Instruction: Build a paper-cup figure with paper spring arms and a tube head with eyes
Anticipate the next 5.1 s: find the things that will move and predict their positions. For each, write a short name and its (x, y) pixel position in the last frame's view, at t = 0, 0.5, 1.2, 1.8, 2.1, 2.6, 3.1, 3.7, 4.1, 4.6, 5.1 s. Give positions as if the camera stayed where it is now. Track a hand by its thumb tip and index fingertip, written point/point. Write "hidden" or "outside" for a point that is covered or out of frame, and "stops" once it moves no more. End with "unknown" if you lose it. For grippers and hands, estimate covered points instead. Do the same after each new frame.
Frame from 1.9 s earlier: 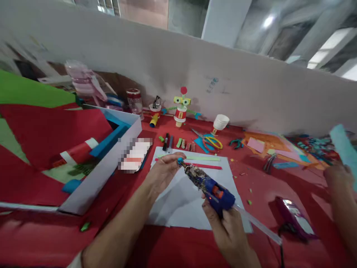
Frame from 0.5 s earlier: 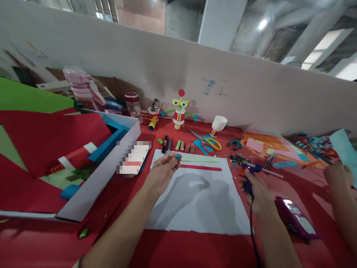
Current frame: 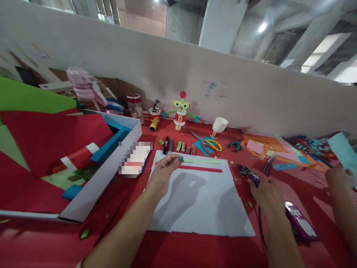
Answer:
small folded blue paper strip: (181, 159) (186, 162) (187, 167) (189, 169) (188, 169) (189, 168) (188, 167) (171, 153) stops
scissors with red and yellow handles: (207, 143) (207, 143) (207, 143) (207, 143) (207, 143) (207, 143) (207, 143) (204, 141) (208, 137) (191, 169) (190, 171)
left hand: (183, 159)/(180, 157) (188, 163)/(185, 160) (188, 168)/(182, 168) (191, 171)/(183, 173) (190, 170)/(185, 170) (191, 168)/(186, 171) (190, 169)/(186, 167) (173, 154)/(169, 154) (168, 151)/(166, 150) (169, 148)/(167, 150) (172, 150)/(169, 152)
right hand: (250, 177)/(252, 179) (186, 165)/(187, 160) (188, 169)/(186, 165) (190, 170)/(187, 168) (187, 171)/(186, 168) (187, 168)/(186, 166) (188, 169)/(184, 168) (204, 145)/(207, 142) (211, 140)/(206, 134) (189, 182)/(193, 168) (189, 183)/(191, 167)

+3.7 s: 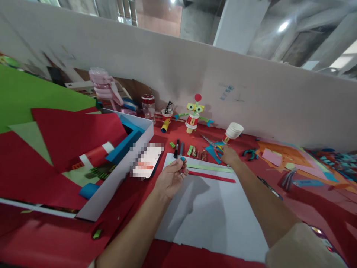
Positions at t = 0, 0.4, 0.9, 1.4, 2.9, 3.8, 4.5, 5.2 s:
small folded blue paper strip: (183, 159) (181, 156) (181, 156) (183, 157) (187, 161) (202, 173) (196, 172) (192, 167)
scissors with red and yellow handles: (216, 147) (222, 144) (204, 179) (202, 180) (213, 145) (217, 148) stops
left hand: (186, 161)/(182, 161) (180, 157)/(178, 156) (182, 155)/(180, 156) (185, 157)/(183, 159) (190, 162)/(185, 160) (204, 176)/(199, 176) (192, 170)/(195, 169) (190, 168)/(190, 168)
right hand: (216, 152)/(218, 148) (225, 147)/(218, 140) (201, 192)/(206, 177) (200, 193)/(203, 176) (209, 149)/(206, 145) (204, 174)/(201, 172) (207, 170)/(201, 170) (204, 175)/(201, 169)

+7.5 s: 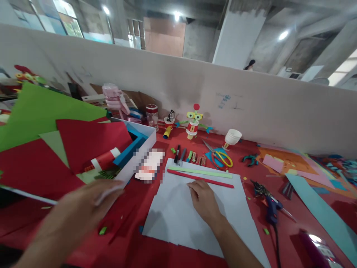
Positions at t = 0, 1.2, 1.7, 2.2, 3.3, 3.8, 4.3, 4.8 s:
cardboard disc, white on one side: hidden hidden (130, 152) (120, 142) (195, 178) (196, 177) (197, 177) (197, 182)
red and white paper-cup figure with green spring: (105, 160) (71, 142) (101, 170) stops
folded blue paper sheet: (131, 147) (127, 153) (127, 129) (125, 144) stops
left hand: (118, 189)/(123, 186) (78, 149)/(78, 130) (124, 153)/(124, 153) (115, 141)/(116, 142) (193, 176)/(192, 177) (192, 181)/(190, 171) (191, 181)/(190, 168) (190, 179)/(192, 175)
right hand: (193, 188)/(184, 186) (127, 148)/(122, 149) (121, 125)/(123, 129) (122, 135)/(124, 138) (203, 181)/(205, 180) (198, 183)/(201, 175) (200, 183)/(202, 178) (201, 184)/(202, 181)

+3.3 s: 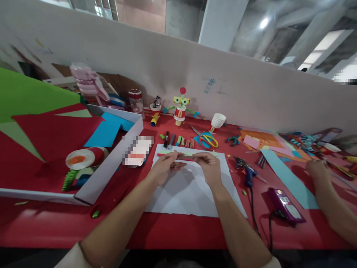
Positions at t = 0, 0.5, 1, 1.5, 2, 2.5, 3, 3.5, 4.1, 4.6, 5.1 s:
cardboard disc, white on one side: (185, 156) (186, 156) (187, 156) (187, 159) (183, 158) (184, 168) (182, 175) (185, 173) (184, 184) (188, 172) (187, 167)
left hand: (183, 153)/(182, 155) (182, 158)/(180, 150) (182, 158)/(180, 148) (181, 156)/(183, 153) (181, 157)/(181, 147) (185, 162)/(182, 159) (185, 166)/(182, 166) (190, 175)/(192, 177) (181, 198)/(189, 176) (188, 184)/(192, 167) (183, 167)/(186, 168)
right hand: (193, 158)/(194, 157) (188, 160)/(190, 154) (190, 159)/(192, 156) (191, 161)/(192, 158) (196, 164)/(186, 160) (187, 161)/(186, 161) (187, 165)/(187, 170) (222, 164)/(218, 166) (244, 174)/(248, 171) (245, 174)/(250, 171) (244, 173)/(247, 175)

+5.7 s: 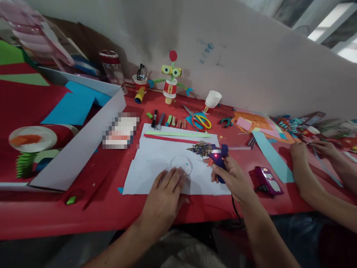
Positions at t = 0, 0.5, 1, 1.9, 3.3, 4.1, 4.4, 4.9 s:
blue hot glue gun: (215, 154) (200, 152) (196, 153) (197, 151) (207, 155) (210, 164) stops
left hand: (182, 189)/(185, 173) (179, 185)/(183, 172) (181, 186)/(184, 174) (180, 184)/(184, 174) (179, 182)/(184, 175) (179, 184)/(184, 173) (170, 183)/(174, 175) (166, 189)/(170, 176)
right hand: (211, 163)/(213, 160) (198, 159)/(199, 161) (195, 159)/(196, 161) (196, 157)/(198, 156) (205, 162)/(206, 159) (209, 171)/(209, 167) (210, 173)/(210, 171) (209, 173)/(210, 170)

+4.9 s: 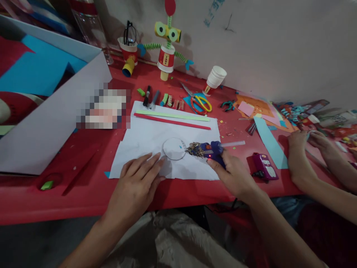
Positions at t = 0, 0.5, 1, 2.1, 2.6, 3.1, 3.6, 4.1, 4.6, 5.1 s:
blue hot glue gun: (211, 150) (210, 153) (205, 155) (193, 149) (190, 145) (190, 140) (193, 136) (198, 133) (192, 136) (189, 140)
left hand: (160, 175)/(165, 161) (165, 173)/(164, 153) (157, 169)/(154, 147) (148, 165)/(142, 144) stops
right hand: (209, 158)/(210, 156) (208, 162)/(208, 157) (204, 164)/(205, 162) (192, 157)/(195, 157) (189, 153)/(192, 152) (188, 147)/(191, 147) (191, 143)/(194, 143) (196, 139)/(198, 143) (192, 142)/(194, 144) (189, 147)/(193, 151)

